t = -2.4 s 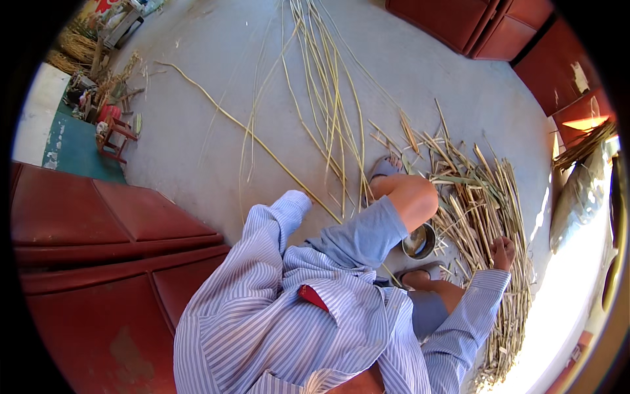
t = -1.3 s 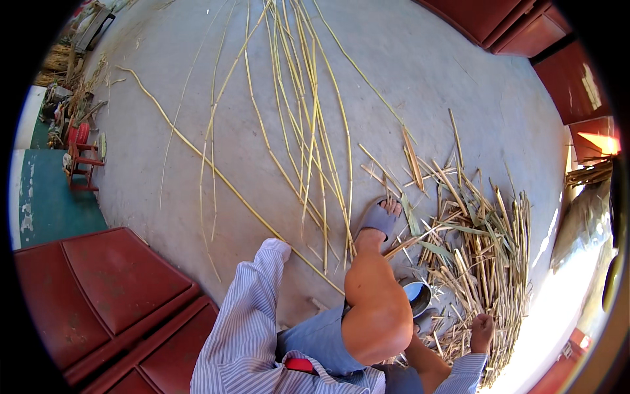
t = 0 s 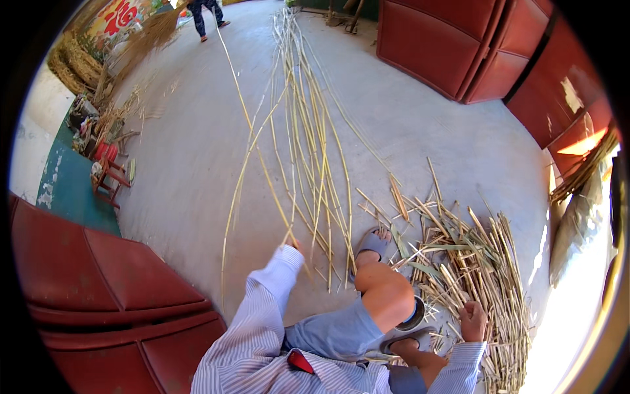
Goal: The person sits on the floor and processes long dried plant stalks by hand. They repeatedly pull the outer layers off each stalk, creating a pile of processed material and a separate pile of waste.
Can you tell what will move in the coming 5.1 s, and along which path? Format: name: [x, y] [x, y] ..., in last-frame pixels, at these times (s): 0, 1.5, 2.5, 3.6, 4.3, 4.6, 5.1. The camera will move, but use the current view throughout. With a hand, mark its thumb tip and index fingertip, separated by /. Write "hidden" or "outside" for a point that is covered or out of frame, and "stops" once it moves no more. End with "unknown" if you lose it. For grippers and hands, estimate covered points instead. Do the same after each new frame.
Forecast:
thin dried stalk with leafy tip: hidden hidden hidden hidden [468, 325] [491, 302] [513, 284]
left hand: [298, 242]/[296, 242] [268, 221]/[273, 219] [494, 286]/[495, 277] [431, 310]/[449, 300] [443, 309]/[458, 301] [491, 307]/[508, 302] [498, 256]/[498, 247]
right hand: [464, 310]/[467, 307] [454, 308]/[461, 304] [474, 320]/[477, 318] [435, 385]/[435, 384] [473, 328]/[471, 328] [496, 308]/[496, 306] [530, 321]/[528, 318]

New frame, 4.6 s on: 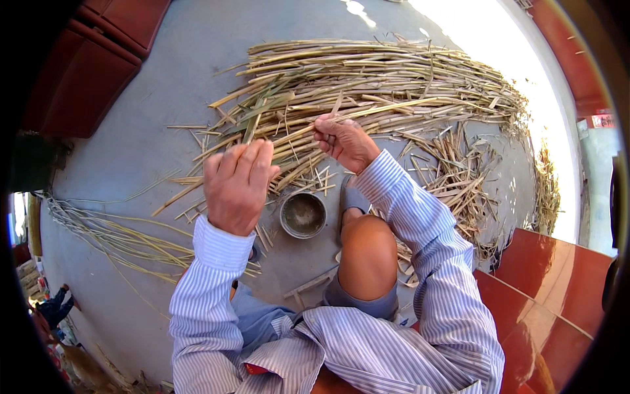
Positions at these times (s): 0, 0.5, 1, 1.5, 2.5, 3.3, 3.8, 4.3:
thin dried stalk with leafy tip: [305, 130] [252, 118] [243, 131] [260, 111] [257, 105] [247, 115] [261, 111] [253, 115]
left hand: [274, 167]/[269, 143] [182, 165]/[172, 161] [188, 139]/[175, 134] [213, 144]/[204, 146] [214, 138]/[207, 143] [200, 141]/[188, 148] [243, 131]/[234, 125] [225, 134]/[215, 137]
right hand: [319, 122]/[318, 120] [367, 71]/[359, 74] [300, 93]/[292, 96] [333, 70]/[325, 75] [355, 85]/[369, 77] [391, 57]/[383, 63] [317, 76]/[309, 78] [327, 68]/[326, 80]

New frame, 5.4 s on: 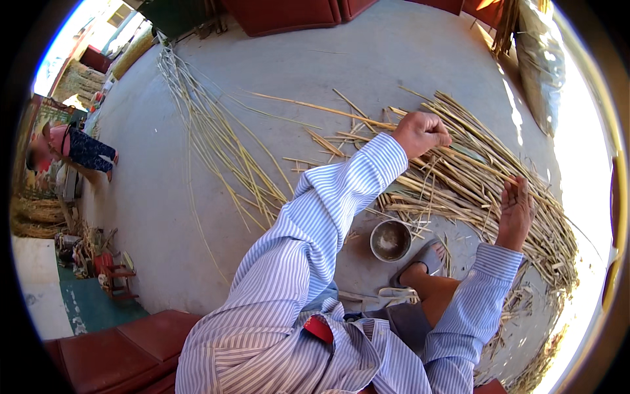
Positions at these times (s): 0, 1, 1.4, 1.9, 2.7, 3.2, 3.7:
thin dried stalk with leafy tip: [443, 147] [445, 147] [425, 145] [412, 143] [419, 144] [428, 151] [435, 159]
left hand: [448, 137]/[444, 137] [434, 149]/[425, 144] [422, 149]/[416, 146] [403, 148]/[399, 145] [401, 147]/[395, 140] [416, 158]/[412, 147] [413, 92]/[408, 94]
right hand: [525, 181]/[520, 177] [488, 153]/[480, 151] [444, 142]/[437, 144] [451, 140]/[445, 135] [501, 159]/[494, 156] [496, 160]/[491, 163] [501, 166]/[496, 168]

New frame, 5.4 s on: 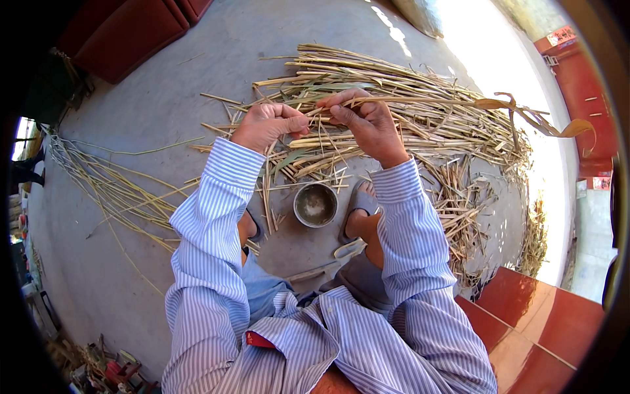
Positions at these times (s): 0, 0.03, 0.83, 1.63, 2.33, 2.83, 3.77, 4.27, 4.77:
thin dried stalk with leafy tip: [309, 114] [309, 114] [305, 106] [305, 108] [298, 109] [293, 113] [102, 199] hidden hidden
left hand: [308, 119]/[304, 120] [303, 116]/[300, 117] [300, 113]/[295, 107] [294, 96]/[290, 94] [283, 116]/[278, 117] [290, 118]/[279, 115] [124, 208]/[121, 209] [175, 200]/[171, 198] [282, 185]/[278, 181]
right hand: [334, 109]/[327, 107] [334, 109]/[327, 107] [374, 84]/[366, 88] [377, 82]/[373, 90] [397, 85]/[392, 88] [386, 94]/[393, 95] [451, 147]/[447, 142] [456, 165]/[456, 168] [437, 136]/[436, 134]

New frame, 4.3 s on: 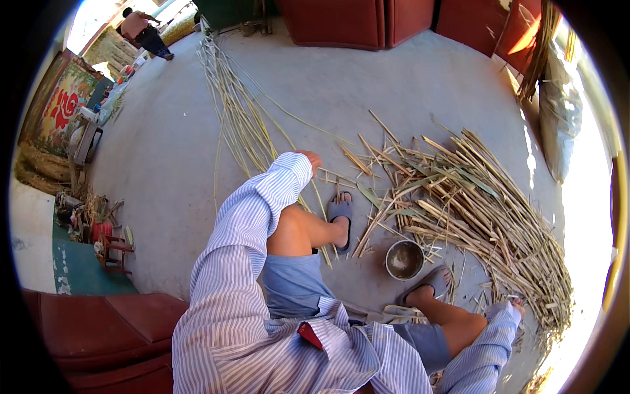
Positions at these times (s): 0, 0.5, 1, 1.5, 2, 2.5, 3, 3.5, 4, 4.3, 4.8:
thick dried stalk: hidden hidden [472, 249] [485, 245] [515, 227] [519, 230] [522, 228] [526, 233] [517, 222] [524, 218] [523, 218]
left hand: [311, 173]/[309, 170] [395, 226]/[394, 221] [388, 270]/[398, 264] [427, 264]/[428, 259] [486, 204]/[490, 193] [499, 216]/[500, 206] [504, 217]/[501, 204] [520, 206]/[514, 196] [555, 260]/[549, 242] [533, 232]/[537, 211] [534, 188]/[527, 179]
right hand: [516, 297]/[514, 300] [519, 264]/[519, 262] [473, 246]/[470, 249] [484, 241]/[482, 241] [516, 226]/[513, 222] [529, 232]/[524, 229] [530, 228]/[528, 222] [530, 230]/[528, 226] [531, 228]/[526, 216] [536, 222]/[529, 219] [537, 221]/[527, 220]

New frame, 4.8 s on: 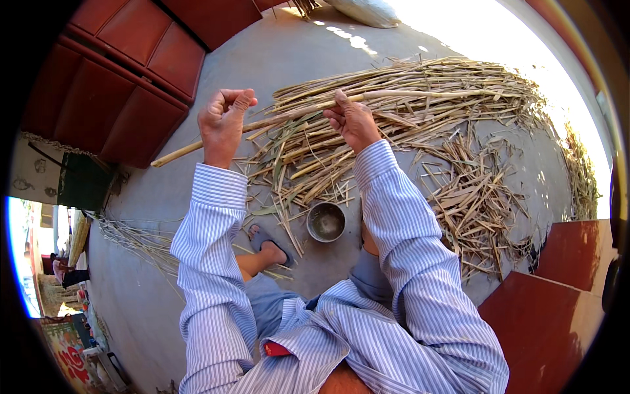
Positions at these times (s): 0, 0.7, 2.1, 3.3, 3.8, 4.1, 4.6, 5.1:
thick dried stalk: [325, 104] [339, 103] [321, 106] [330, 96] [317, 103] [324, 108] [328, 106] [321, 117]
left hand: [262, 98]/[256, 99] [300, 122]/[285, 122] [249, 129]/[231, 135] [335, 105]/[325, 85] [261, 128]/[250, 128] [263, 133]/[249, 135] [265, 129]/[246, 134] [237, 159]/[219, 160]
right hand: [339, 90]/[333, 100] [369, 91]/[361, 96] [385, 87]/[377, 85] [355, 81]/[337, 84] [395, 85]/[386, 90] [393, 88]/[388, 97] [418, 90]/[408, 95] [401, 90]/[396, 92]

